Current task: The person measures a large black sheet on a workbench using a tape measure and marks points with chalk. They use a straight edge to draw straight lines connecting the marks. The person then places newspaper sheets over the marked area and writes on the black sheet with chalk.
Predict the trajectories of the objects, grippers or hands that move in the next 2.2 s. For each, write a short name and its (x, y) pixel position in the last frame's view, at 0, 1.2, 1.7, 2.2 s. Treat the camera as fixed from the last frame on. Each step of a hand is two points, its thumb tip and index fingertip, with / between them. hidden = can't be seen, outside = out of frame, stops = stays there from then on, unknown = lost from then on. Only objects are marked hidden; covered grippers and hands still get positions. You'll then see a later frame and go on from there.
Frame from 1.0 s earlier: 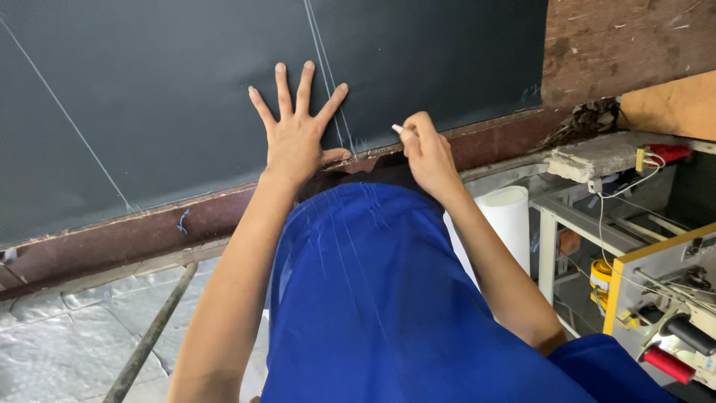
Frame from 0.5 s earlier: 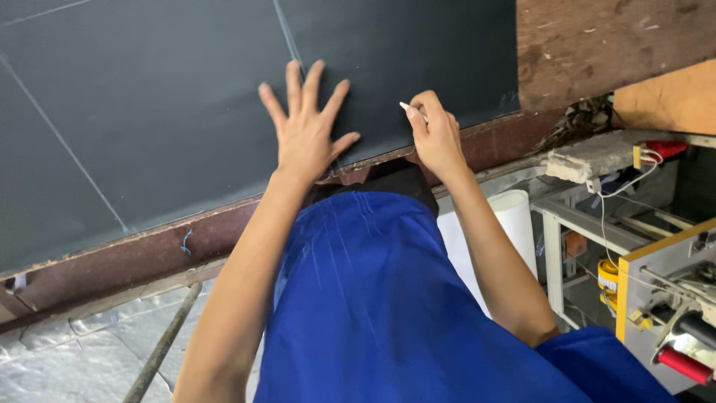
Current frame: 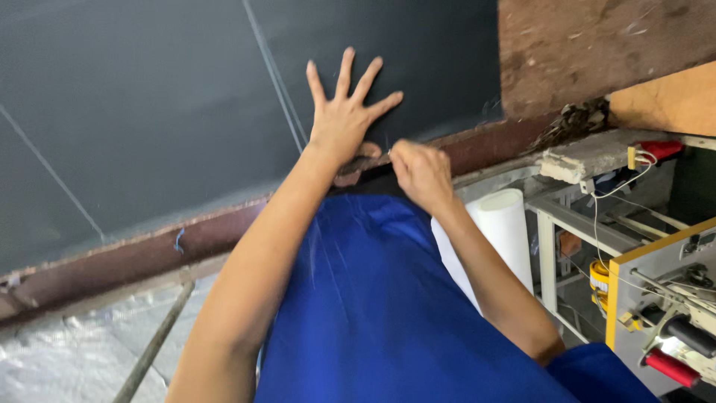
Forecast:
white chalk piece: (390, 153) (423, 145) (511, 113) (368, 131)
left hand: (372, 151)/(401, 90) (376, 152)/(398, 87) (218, 147)/(193, 123) (193, 204)/(155, 191)
right hand: (392, 139)/(396, 144) (429, 145)/(431, 147) (504, 117)/(497, 101) (369, 138)/(367, 128)

